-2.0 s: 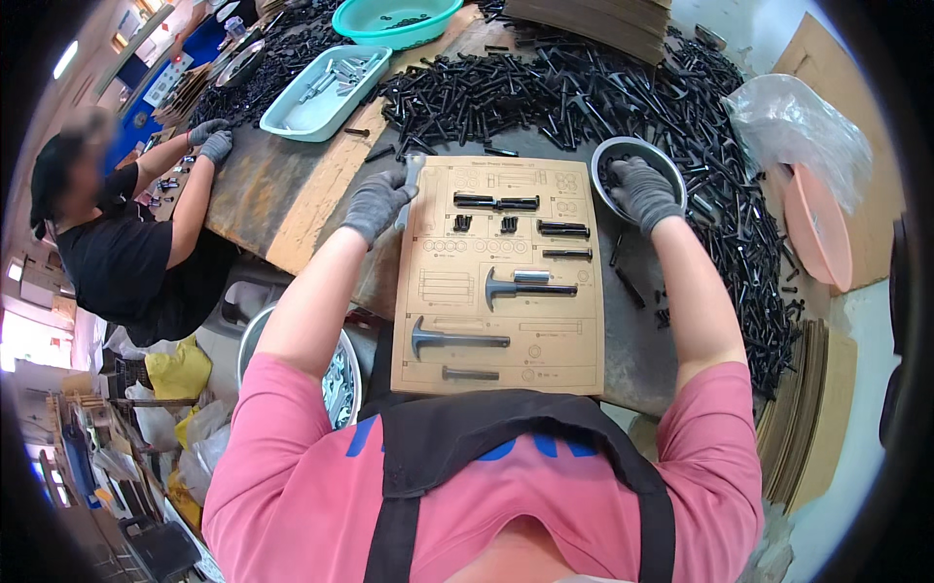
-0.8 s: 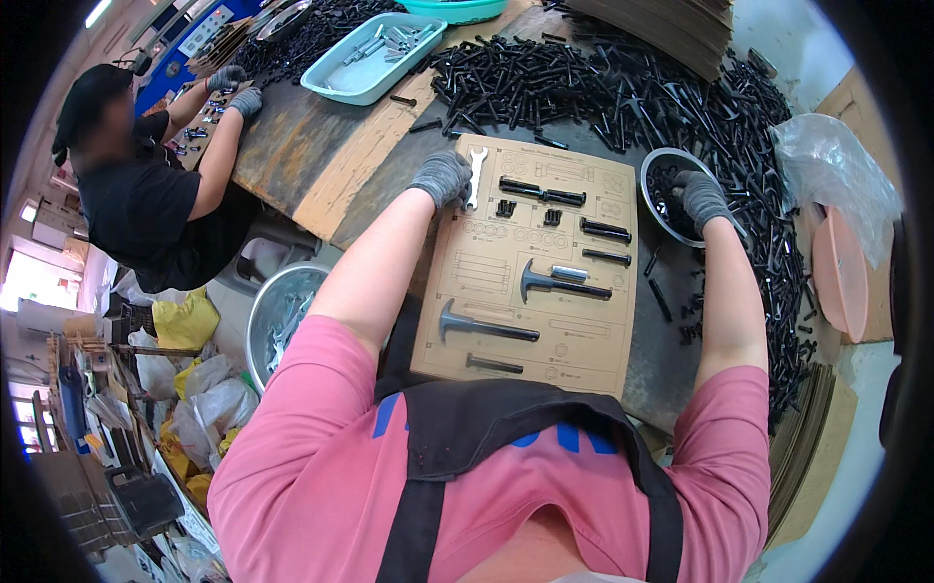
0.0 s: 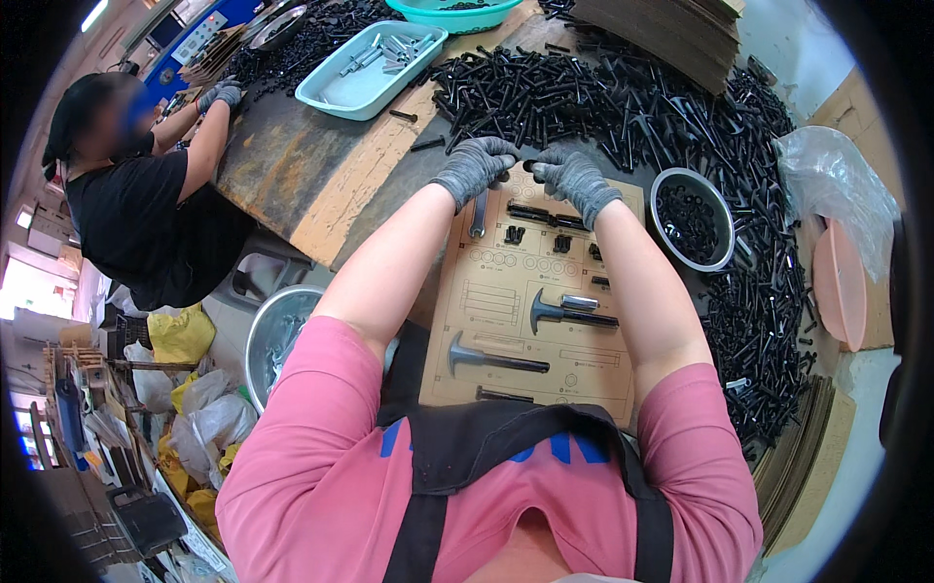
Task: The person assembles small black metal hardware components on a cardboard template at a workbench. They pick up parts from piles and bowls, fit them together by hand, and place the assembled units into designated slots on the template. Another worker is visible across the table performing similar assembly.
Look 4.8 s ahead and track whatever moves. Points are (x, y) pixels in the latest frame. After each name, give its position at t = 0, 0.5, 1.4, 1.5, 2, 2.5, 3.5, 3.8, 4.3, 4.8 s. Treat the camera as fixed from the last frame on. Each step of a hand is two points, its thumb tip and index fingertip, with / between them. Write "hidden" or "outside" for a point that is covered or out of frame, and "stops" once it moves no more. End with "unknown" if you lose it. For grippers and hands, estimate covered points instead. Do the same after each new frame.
flat silver wrench: (479, 213) (479, 213) (479, 213) (479, 213) (479, 213) (479, 213) (438, 204) (365, 192) (315, 182) (293, 156)
bunch of black washers: (528, 166) (518, 180) (518, 183) (518, 184) (522, 185) (522, 185) (483, 181) (411, 171) (355, 162) (326, 143)
cardboard template with full hardware set: (537, 286) (537, 286) (537, 286) (537, 286) (537, 286) (536, 288) (505, 277) (429, 265) (362, 252) (315, 223)
left hand: (514, 162)/(516, 157) (509, 171)/(509, 155) (511, 186)/(511, 180) (511, 185)/(512, 180) (512, 182)/(511, 175) (430, 380)/(416, 335) (382, 356)/(386, 347) (288, 338)/(315, 319) (307, 338)/(320, 316) (251, 289)/(263, 280)
right hand: (526, 170)/(528, 167) (529, 181)/(523, 170) (529, 190)/(528, 182) (525, 190)/(526, 183) (640, 172)/(640, 162) (640, 310)/(640, 289) (624, 305)/(614, 287) (546, 297)/(534, 281) (448, 275)/(442, 256) (498, 300)/(490, 276)

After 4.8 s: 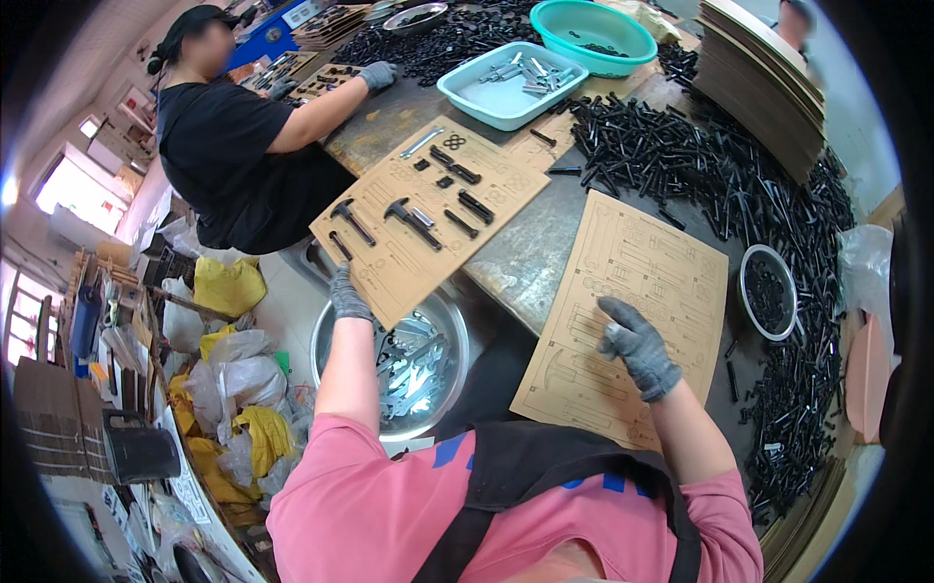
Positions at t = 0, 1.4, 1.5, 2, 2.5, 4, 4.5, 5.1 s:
cardboard template with full hardware set: (428, 214) (415, 194) stops
pair of black bolts: hidden hidden hidden hidden hidden (609, 256) (622, 257) (627, 259)
pair of black bolts: hidden hidden hidden hidden hidden (635, 309) (661, 275) (660, 270)
left hand: (345, 259)/(357, 254) (615, 190)/(610, 154) (613, 186)/(616, 153) (605, 169)/(609, 160) (612, 176)/(615, 175) (600, 262)/(624, 241) (613, 261)/(621, 246) (614, 262)/(626, 249)
right hand: (608, 327)/(601, 305) (634, 304)/(629, 294) (633, 305)/(627, 295) (634, 305)/(627, 296) (632, 305)/(627, 294) (630, 316)/(630, 306) (663, 284)/(665, 273) (665, 280)/(662, 263)

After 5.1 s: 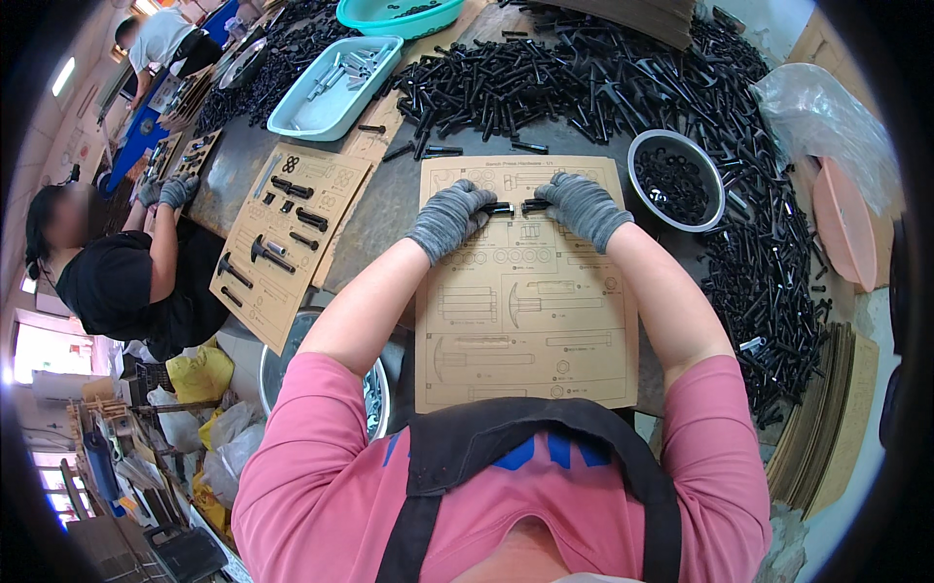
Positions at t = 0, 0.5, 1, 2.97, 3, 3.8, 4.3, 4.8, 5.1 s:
pair of black bolts: hidden hidden hidden (668, 256) (654, 258) (591, 217) (586, 231) stops
thin black bolt: hidden hidden hidden hidden hidden (577, 251) (594, 262) stops
left hand: (482, 219)/(492, 200) (480, 215)/(488, 191) (518, 259)/(523, 243) (546, 266)/(547, 236) (556, 268)/(555, 234) (562, 249)/(585, 207) (567, 230)/(573, 216) (575, 233)/(576, 215) (574, 238)/(578, 217)
right hand: (550, 212)/(541, 196) (556, 208)/(554, 187) (666, 260)/(660, 248) (666, 268)/(670, 244) (647, 275)/(650, 251) (580, 269)/(578, 252) (717, 221)/(722, 216) (726, 228)/(724, 224) (747, 237)/(751, 233)

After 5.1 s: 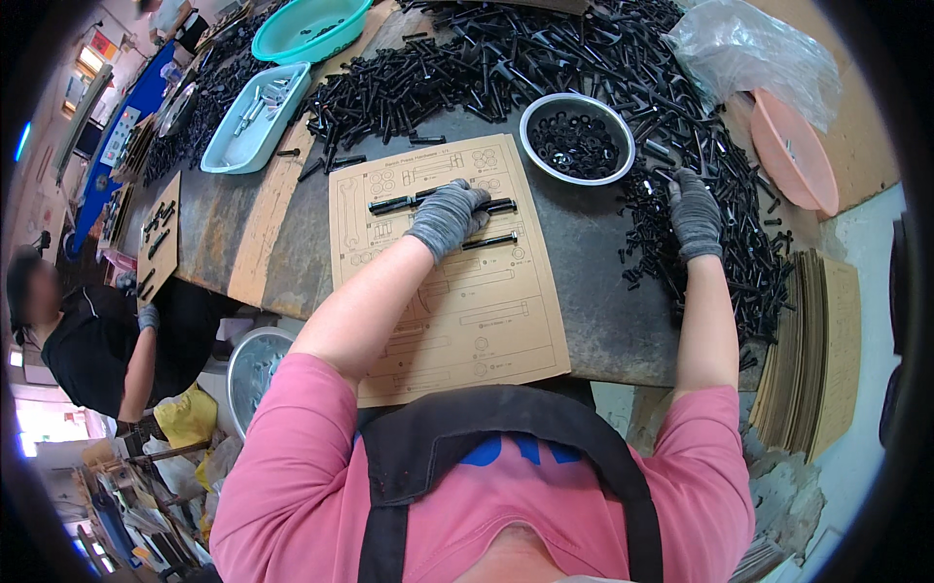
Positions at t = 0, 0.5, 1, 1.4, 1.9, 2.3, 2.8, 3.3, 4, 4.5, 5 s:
black hex bolt: hidden hidden (529, 285) (414, 372) (418, 377) stops
silver metal sleeve: hidden hidden hidden hidden hidden (696, 289) (697, 286) (556, 271) (459, 266) stops
left hand: (484, 218)/(485, 197) (487, 239)/(488, 228) (431, 230)/(430, 209) (430, 239)/(430, 222) (429, 240)/(428, 224) (419, 241)/(421, 226) (417, 242)/(420, 228) (425, 240)/(424, 226) (427, 242)/(426, 227) (418, 247)/(421, 232) (417, 249)/(418, 236)
right hand: (674, 182)/(679, 177) (671, 218)/(669, 210) (549, 286)/(546, 272) (436, 373)/(434, 363) (444, 381)/(437, 369) (612, 266)/(618, 250) (685, 294)/(708, 281) (567, 259)/(571, 244) (476, 266)/(475, 259) (670, 152)/(674, 142) (703, 164)/(703, 160)

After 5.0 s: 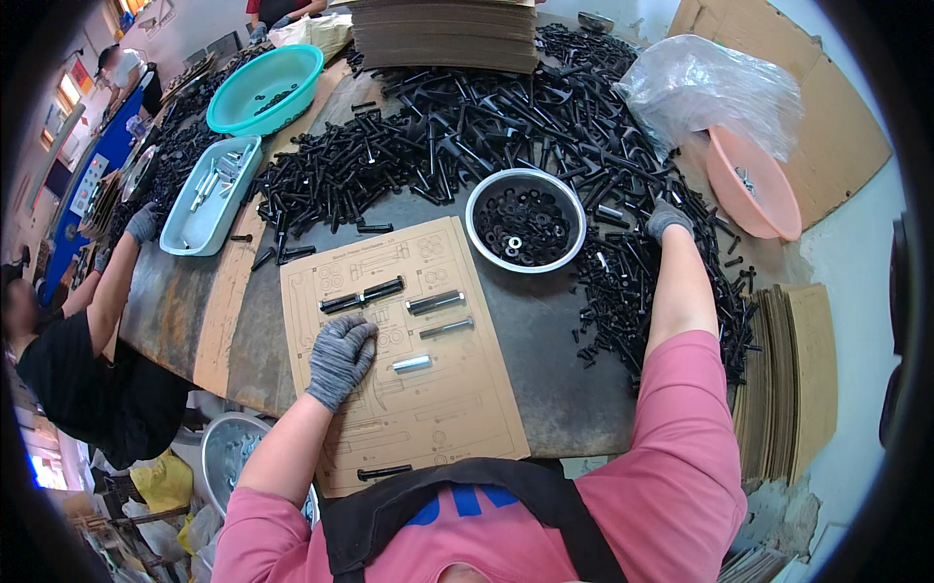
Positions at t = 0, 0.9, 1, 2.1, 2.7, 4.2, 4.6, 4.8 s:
black T-shaped bolt: hidden (565, 316) (501, 354) (411, 370) (414, 383) (402, 395) stops
black T-shaped bolt: hidden (591, 285) (538, 315) (542, 363) (502, 393) (376, 434) (365, 442) hidden
left hand: (371, 342)/(372, 330) (403, 356)/(399, 328) (445, 381)/(438, 339) (383, 376)/(374, 356) (397, 394)/(382, 364) (341, 452)/(338, 432) (342, 437)/(337, 417) (421, 424)/(425, 401)
right hand: (659, 215)/(659, 210) (566, 301)/(553, 290) (514, 333)/(497, 323) (523, 360)/(517, 346) (496, 379)/(481, 391) (424, 424)/(427, 419) (487, 403)/(482, 387) (590, 359)/(599, 341)

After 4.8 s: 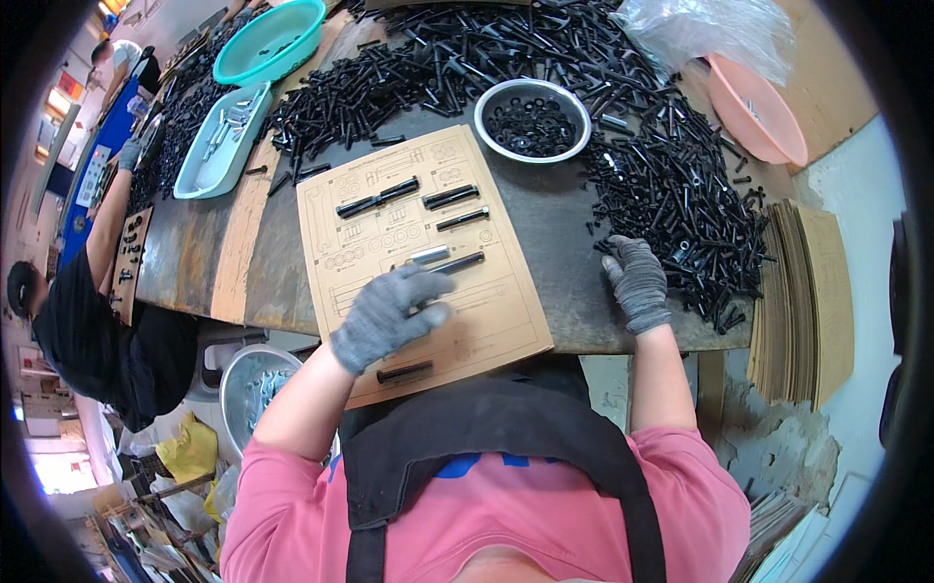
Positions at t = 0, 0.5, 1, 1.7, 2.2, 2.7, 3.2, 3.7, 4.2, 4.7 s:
bunch of small black screws: hidden hidden (584, 240) (402, 218) (372, 223) (370, 232) hidden hidden hidden hidden
bunch of small black screws: hidden (599, 244) (591, 253) (506, 211) (407, 216) (397, 227) (408, 217) stops
left hand: (440, 311)/(444, 288) (585, 232)/(603, 216) (571, 244)/(576, 234) (401, 215)/(402, 222) (381, 216)/(379, 194) (382, 236)/(373, 213) (398, 218)/(392, 211) (408, 227)/(399, 213) (409, 225)/(400, 208) (406, 225)/(397, 204)
right hand: (606, 258)/(614, 241) (595, 257)/(602, 240) (591, 263)/(595, 249) (507, 219)/(505, 208) (407, 201)/(414, 195) (403, 217)/(406, 202) (429, 206)/(426, 200) (425, 202)/(420, 197) (426, 199)/(423, 197) (445, 201)/(445, 190)

